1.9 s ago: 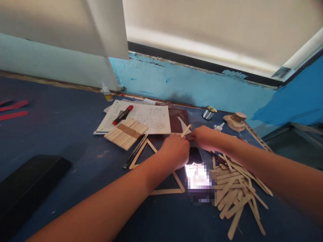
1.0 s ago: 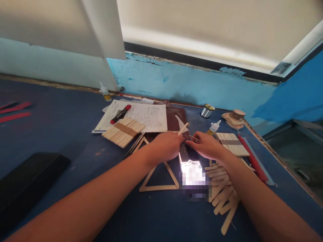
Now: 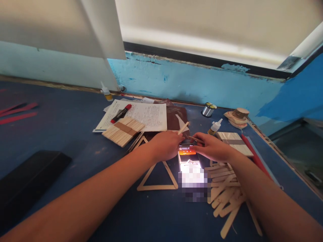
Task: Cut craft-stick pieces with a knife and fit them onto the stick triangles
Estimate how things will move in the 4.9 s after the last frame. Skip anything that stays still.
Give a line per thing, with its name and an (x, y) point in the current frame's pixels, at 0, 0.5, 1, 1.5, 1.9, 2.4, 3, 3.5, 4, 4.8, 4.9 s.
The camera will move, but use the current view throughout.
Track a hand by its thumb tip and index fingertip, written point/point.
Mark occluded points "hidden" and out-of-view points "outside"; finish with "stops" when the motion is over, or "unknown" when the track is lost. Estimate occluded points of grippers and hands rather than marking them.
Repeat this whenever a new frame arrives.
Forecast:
left hand: (181, 144)/(185, 143) (181, 143)/(185, 143) (180, 144)/(185, 143) (183, 143)/(185, 143) (192, 160)/(184, 145) (193, 166)/(187, 143) (184, 145)/(185, 145) (183, 144)/(184, 145) (185, 145)/(185, 144) (194, 156)/(189, 143) (193, 155)/(188, 144)
right hand: (190, 147)/(192, 146) (191, 140)/(193, 146) (193, 136)/(194, 143) (192, 137)/(195, 143) (195, 139)/(198, 143) (189, 147)/(191, 141) (188, 142)/(190, 147) (189, 149)/(188, 147) (191, 139)/(191, 144) (190, 136)/(189, 138) (189, 136)/(189, 138)

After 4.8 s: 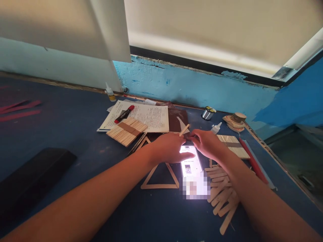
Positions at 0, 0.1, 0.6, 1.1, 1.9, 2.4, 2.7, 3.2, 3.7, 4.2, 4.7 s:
left hand: (195, 156)/(190, 145) (195, 155)/(189, 145) (190, 146)/(185, 145) (189, 145)/(184, 147) (194, 167)/(190, 144) (191, 146)/(188, 147) (191, 146)/(188, 148) (191, 145)/(189, 147) (190, 145)/(188, 148) stops
right hand: (191, 138)/(190, 140) (190, 137)/(190, 140) (188, 131)/(190, 130) (189, 126)/(185, 126) (188, 132)/(187, 132) (186, 136)/(187, 133) (186, 135)/(187, 134) (188, 134)/(188, 136) stops

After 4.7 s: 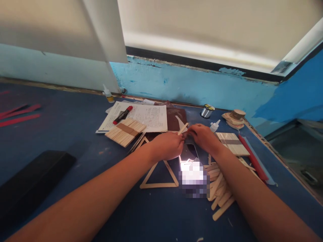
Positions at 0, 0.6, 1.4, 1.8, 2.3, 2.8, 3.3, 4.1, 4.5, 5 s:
wooden craft stick: hidden hidden hidden hidden (188, 130) (184, 131) (159, 144) (149, 166) (152, 165) hidden
left hand: (186, 142)/(186, 145) (185, 142)/(186, 144) (184, 141)/(186, 143) (184, 141)/(186, 144) (188, 136)/(186, 134) (186, 135)/(184, 137) (160, 135)/(158, 143) (164, 159)/(156, 160) (143, 185)/(146, 184) (142, 189)/(150, 180)
right hand: (189, 132)/(187, 134) (189, 133)/(187, 134) (189, 133)/(185, 135) (188, 134)/(186, 135) (190, 125)/(190, 127) (183, 131)/(185, 113) (159, 163)/(154, 160) (148, 181)/(145, 185) (152, 184)/(150, 189) (154, 183)/(149, 190)

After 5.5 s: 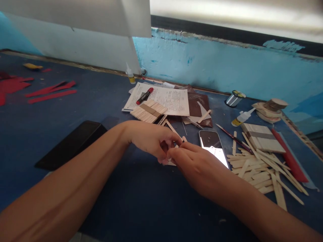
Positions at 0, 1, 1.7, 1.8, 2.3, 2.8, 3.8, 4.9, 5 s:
wooden craft stick: hidden (177, 148) (181, 142) (183, 145) (182, 151) (174, 158) (170, 158) (172, 156) (173, 156)
craft-stick triangle: (178, 157) (185, 163) (181, 158) stops
left hand: (166, 164)/(184, 155) (175, 161)/(175, 164) (181, 151)/(183, 155) (181, 152)/(186, 156) (181, 157)/(183, 156) (172, 167)/(174, 163) (169, 167)/(170, 162) (170, 169)/(174, 166) (170, 169)/(174, 165)
right hand: (178, 161)/(177, 169) (197, 167)/(190, 166) (195, 147)/(192, 135) (199, 144)/(196, 128) (190, 153)/(188, 152) (183, 162)/(174, 159) (186, 161)/(172, 157) (217, 137)/(204, 128) (224, 131)/(214, 121)

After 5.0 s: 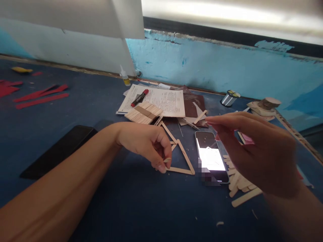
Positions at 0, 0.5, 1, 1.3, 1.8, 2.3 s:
right hand: (218, 132)/(207, 123) (210, 139)/(198, 133) (204, 143)/(192, 137) stops

